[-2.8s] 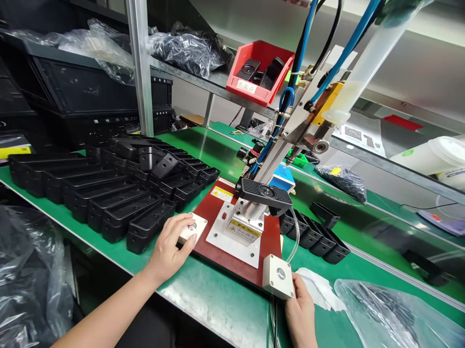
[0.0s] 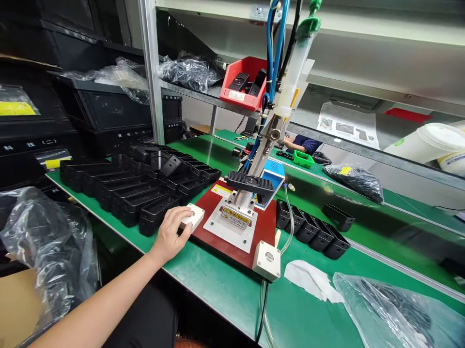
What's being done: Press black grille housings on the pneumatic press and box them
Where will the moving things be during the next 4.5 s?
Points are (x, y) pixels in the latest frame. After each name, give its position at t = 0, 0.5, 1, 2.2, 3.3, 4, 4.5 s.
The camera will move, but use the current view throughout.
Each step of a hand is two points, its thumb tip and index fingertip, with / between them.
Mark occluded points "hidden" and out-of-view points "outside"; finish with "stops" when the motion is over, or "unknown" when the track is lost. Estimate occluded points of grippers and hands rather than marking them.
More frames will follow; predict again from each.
black plastic housing shell: hidden hidden (369, 311) (263, 183) (250, 174) stops
left hand: (189, 223)/(193, 215) (189, 222)/(193, 214) (188, 223)/(191, 215) (188, 221)/(191, 214) (220, 180)/(220, 166) (236, 163)/(240, 169) (236, 164)/(243, 163)

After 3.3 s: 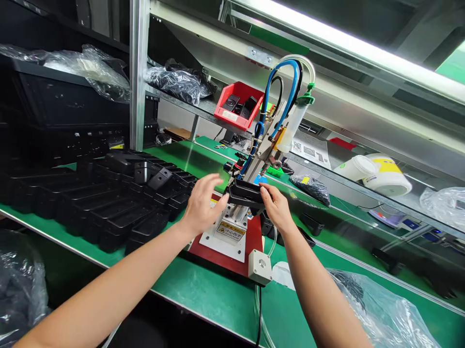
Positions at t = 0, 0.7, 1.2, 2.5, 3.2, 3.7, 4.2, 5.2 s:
black grille cover: (246, 201) (246, 202) (247, 201) (249, 201) (251, 205) (250, 205) (251, 197) (241, 302)
black plastic housing shell: (247, 190) (247, 192) (248, 191) (250, 191) (251, 194) (251, 194) (254, 189) (253, 298)
left hand: (225, 198)/(224, 186) (239, 183)/(241, 188) (238, 183)/(243, 182) (241, 188)/(239, 181) (238, 185)/(243, 181) (239, 186)/(243, 183) (241, 183)/(245, 179) (241, 317)/(245, 296)
right hand: (262, 188)/(258, 184) (258, 188)/(250, 184) (263, 190)/(252, 187) (273, 187)/(260, 187) (271, 192)/(261, 189) (270, 194)/(261, 191) unknown

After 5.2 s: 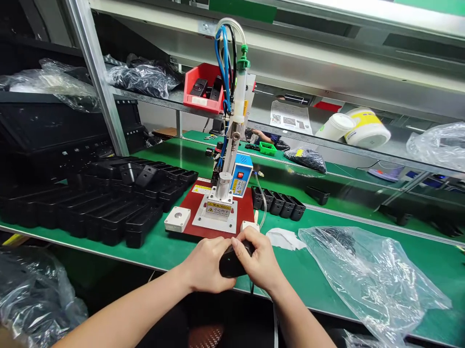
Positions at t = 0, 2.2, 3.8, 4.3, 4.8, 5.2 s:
black grille cover: hidden hidden outside outside outside (195, 261)
right hand: (233, 240)/(237, 250) (273, 181)/(273, 180) unknown

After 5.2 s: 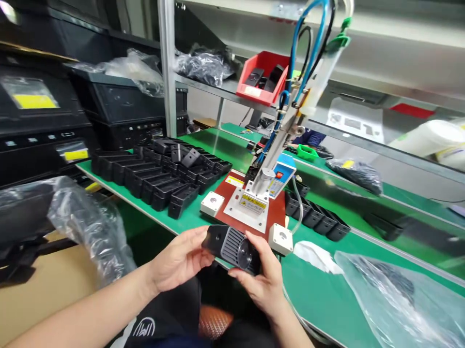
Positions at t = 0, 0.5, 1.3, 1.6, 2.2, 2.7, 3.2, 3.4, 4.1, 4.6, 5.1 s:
black grille cover: (232, 247) (271, 186) (269, 174) stops
small black plastic insert: hidden hidden hidden hidden (371, 279) (366, 270) (363, 266) (336, 221) (269, 166) hidden hidden
left hand: (209, 234)/(218, 233) (256, 173)/(259, 172) (256, 162)/(258, 166) (250, 166)/(252, 165) (208, 219)/(209, 211) (207, 220)/(208, 215) (207, 217)/(210, 214) (206, 216)/(209, 213) (203, 214)/(207, 212) (206, 214)/(209, 204) (217, 213)/(219, 202)
right hand: (233, 271)/(247, 234) (270, 194)/(279, 179) (272, 174)/(272, 169) (280, 189)/(284, 176) (370, 282)/(377, 280) (371, 277)/(372, 274) (369, 268)/(365, 265) (337, 226)/(337, 220) (265, 172)/(266, 163) (273, 195)/(274, 179) (281, 243)/(283, 235)

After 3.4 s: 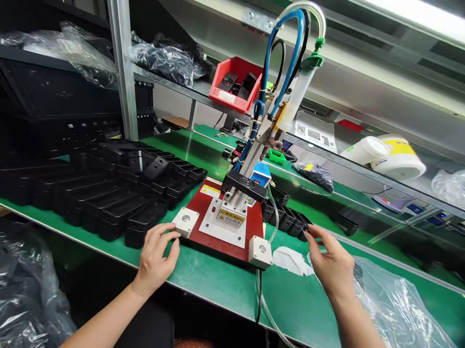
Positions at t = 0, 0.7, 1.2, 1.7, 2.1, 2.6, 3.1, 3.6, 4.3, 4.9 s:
small black plastic insert: (308, 230) (246, 179) hidden hidden hidden hidden hidden hidden hidden hidden
left hand: (176, 239)/(179, 236) (173, 237)/(177, 235) (176, 237)/(180, 225) (190, 234)/(192, 221) (189, 232)/(191, 220) stops
right hand: (309, 236)/(309, 229) (243, 187)/(243, 176) (252, 211)/(252, 195) (260, 258)/(261, 249) (284, 255)/(281, 251) (291, 254)/(285, 257) (281, 255)/(277, 258) (279, 255)/(275, 258) stops

